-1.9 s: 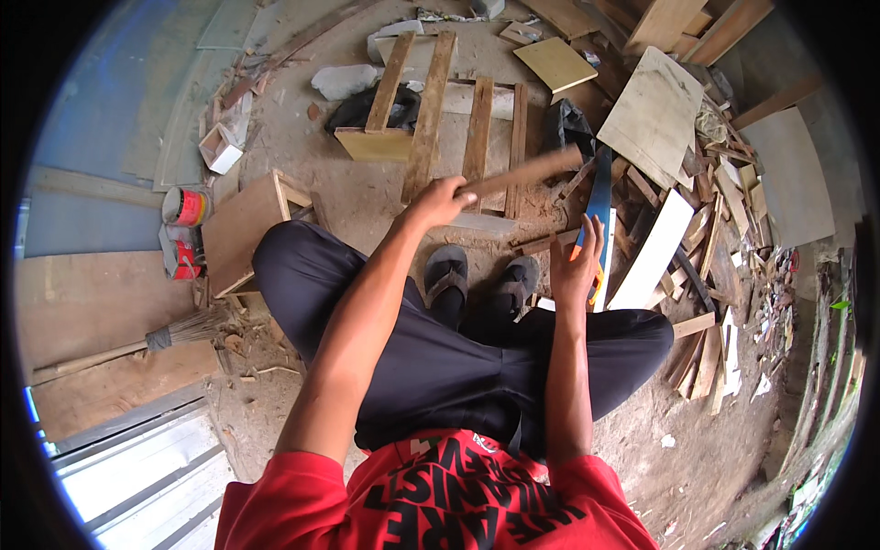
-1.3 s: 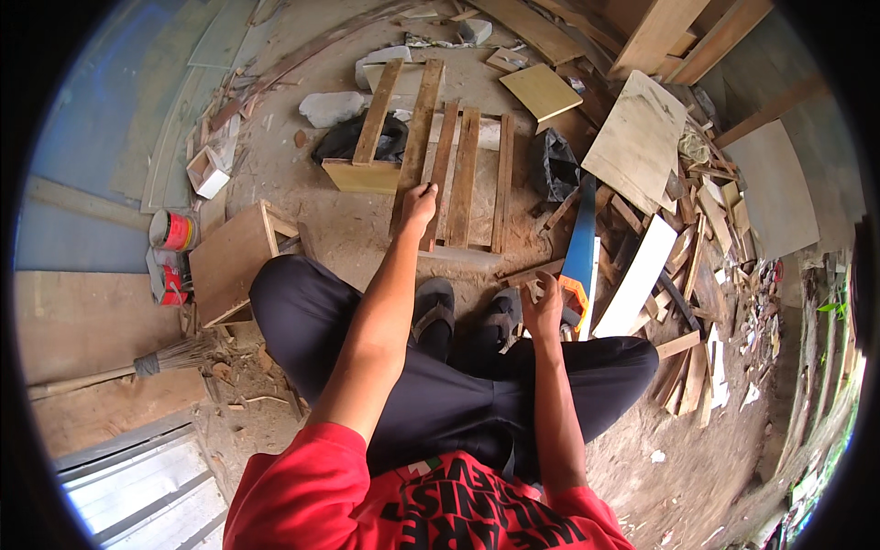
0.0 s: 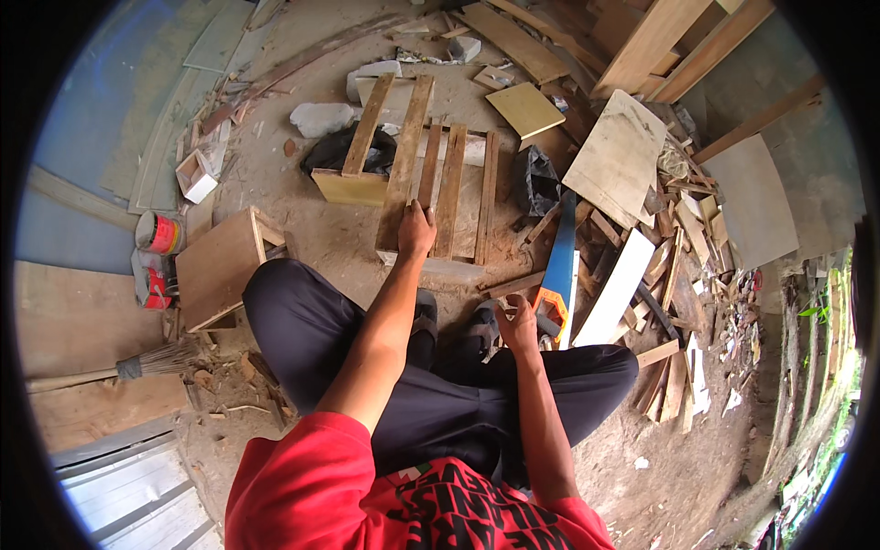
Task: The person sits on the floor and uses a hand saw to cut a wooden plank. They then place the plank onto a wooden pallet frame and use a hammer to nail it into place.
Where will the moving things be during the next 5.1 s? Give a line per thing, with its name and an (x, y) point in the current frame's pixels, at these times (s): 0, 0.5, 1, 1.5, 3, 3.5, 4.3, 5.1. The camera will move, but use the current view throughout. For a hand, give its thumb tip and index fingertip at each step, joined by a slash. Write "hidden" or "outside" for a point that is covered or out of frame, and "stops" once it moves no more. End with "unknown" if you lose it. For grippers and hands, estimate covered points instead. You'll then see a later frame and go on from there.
narrow reddish-brown wooden slat: (429, 168) (431, 197) (431, 197) (431, 197) (431, 197) (431, 197) (431, 197) (454, 209)
left hand: (430, 209)/(414, 201) (413, 195)/(409, 191) (419, 262)/(406, 237) (419, 260)/(407, 240) (418, 258)/(407, 238) (421, 255)/(406, 230) (426, 220)/(413, 235) (364, 128)/(352, 126)
right hand: (496, 306)/(509, 296) (495, 304)/(509, 294) (489, 300)/(502, 292) (489, 300)/(501, 292) (486, 302)/(497, 295) (485, 302)/(497, 294) (466, 254)/(484, 236) (466, 233)/(469, 242)

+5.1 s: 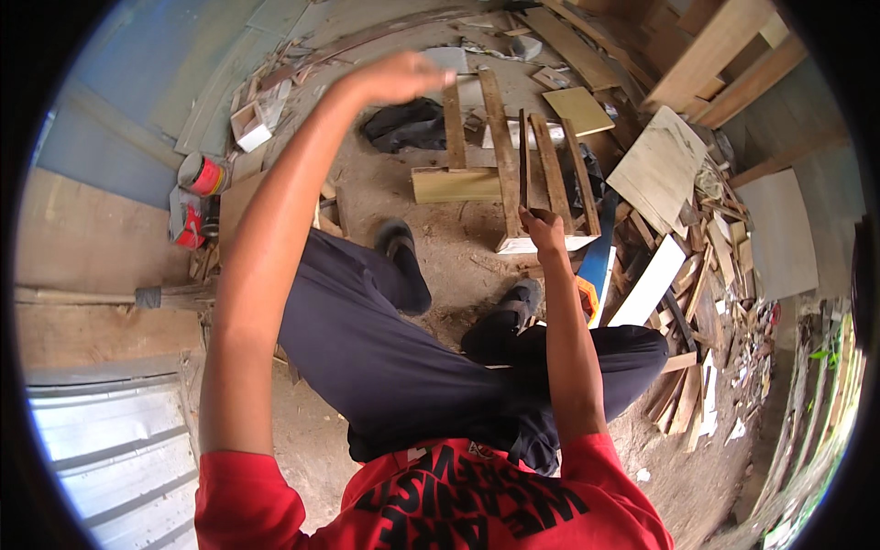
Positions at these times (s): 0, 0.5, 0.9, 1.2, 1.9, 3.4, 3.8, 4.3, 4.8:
narrow reddish-brown wooden slat: (524, 168) (408, 135) (400, 103) (404, 107) (418, 96) (428, 99) (431, 100) (433, 101) (407, 76)
left hand: (450, 83)/(434, 85) (427, 144)/(427, 150) (424, 132)/(417, 129) (424, 136)/(419, 132) (423, 128)/(421, 135) (408, 140)/(425, 153) (410, 142)/(424, 157) (411, 142)/(424, 158) (411, 111)/(429, 123)
right hand: (519, 207)/(520, 217) (433, 209)/(447, 203) (425, 187)/(442, 168) (424, 181)/(440, 160) (421, 177)/(439, 156) (461, 149)/(466, 157) (460, 148)/(465, 154) (460, 148)/(465, 155) (481, 118)/(495, 119)

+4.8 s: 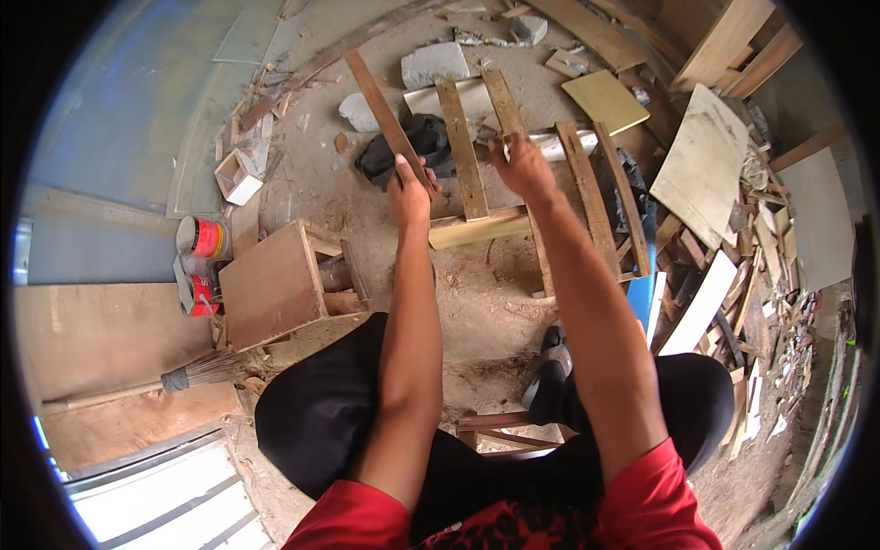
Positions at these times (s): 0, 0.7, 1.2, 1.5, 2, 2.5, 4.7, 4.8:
narrow reddish-brown wooden slat: (388, 124) (560, 172) (565, 187) (570, 206) (570, 203) (568, 201) (574, 205) (574, 205)
claw hammer with wooden handle: hidden hidden (636, 395) (636, 395) (636, 395) (636, 395) (623, 394) (619, 382)
left hand: (409, 151)/(435, 160) (567, 207)/(574, 210) (564, 230)/(562, 234) (563, 252)/(559, 239) (575, 262)/(566, 237) (571, 263)/(565, 237) (594, 268)/(601, 241) (610, 262)/(615, 233)
right hand: (500, 144)/(518, 139) (597, 237)/(598, 237) (585, 270)/(572, 268) (585, 275)/(577, 275) (586, 278)/(581, 278) (579, 296)/(584, 289) (617, 383)/(625, 382) (606, 385)/(617, 385)

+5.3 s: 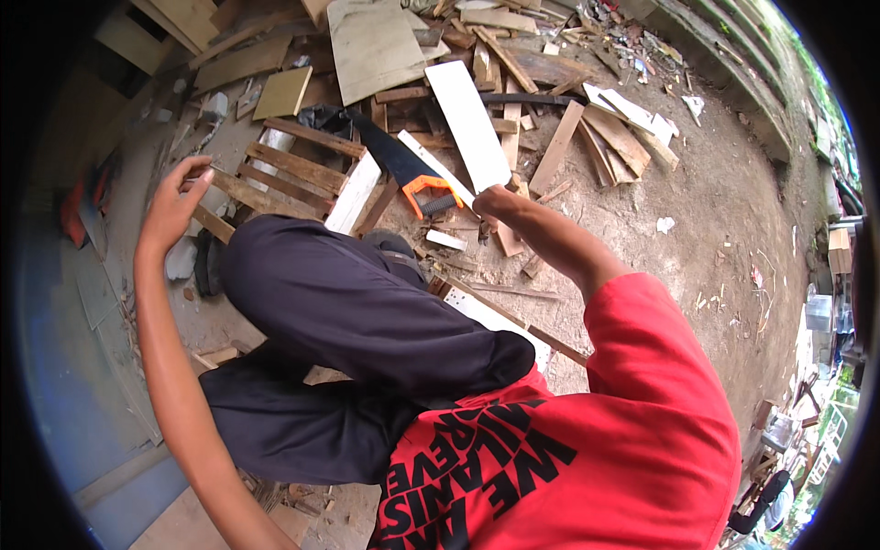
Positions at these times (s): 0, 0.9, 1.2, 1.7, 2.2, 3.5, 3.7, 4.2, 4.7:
claw hammer with wooden handle: (488, 217) (260, 188) (270, 199) (294, 206) (353, 117) hidden hidden (379, 125) (379, 125)
small metal nail: hidden hidden hidden hidden hidden hidden hidden (320, 174) (343, 201)
left hand: (212, 173)/(213, 163) (171, 169)/(168, 154) (206, 170)/(204, 162) (252, 146)/(253, 142) (268, 167)/(264, 159) (279, 175)/(272, 165) (279, 173)/(271, 164) (300, 187)/(299, 180) (343, 214)/(325, 187)
right hand: (492, 226)/(489, 216) (273, 206)/(267, 195) (287, 217)/(282, 203) (314, 211)/(312, 197) (362, 130)/(370, 118) (347, 121)/(345, 121) (336, 99)/(336, 105) (317, 165)/(319, 168) (348, 200)/(348, 194)

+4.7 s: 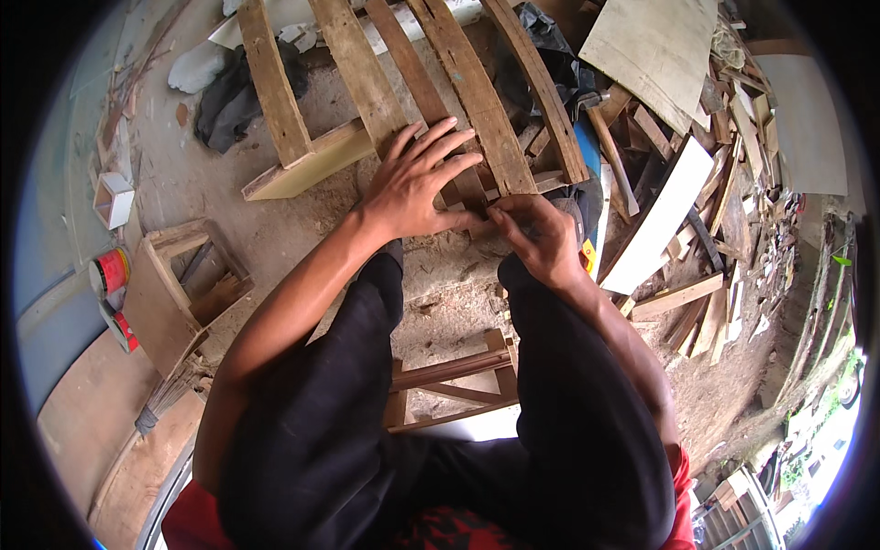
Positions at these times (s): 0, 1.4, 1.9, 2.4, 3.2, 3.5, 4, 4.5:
left hand: (472, 217)/(477, 155) (468, 228)/(467, 136) stops
right hand: (501, 218)/(505, 205) (504, 214)/(506, 201) (498, 217)/(493, 204) stops

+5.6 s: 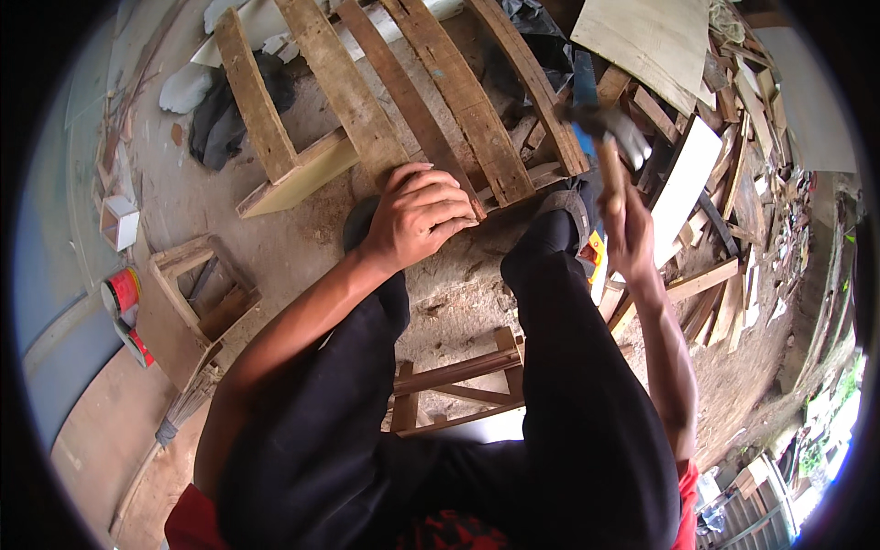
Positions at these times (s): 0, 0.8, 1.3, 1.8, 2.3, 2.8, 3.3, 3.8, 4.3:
claw hammer with wooden handle: (610, 168) (541, 269) (546, 266) (554, 268) (549, 261) (554, 263) (555, 273) (552, 269) (563, 269)
right hand: (608, 196)/(606, 201) (561, 285)/(575, 266) stops

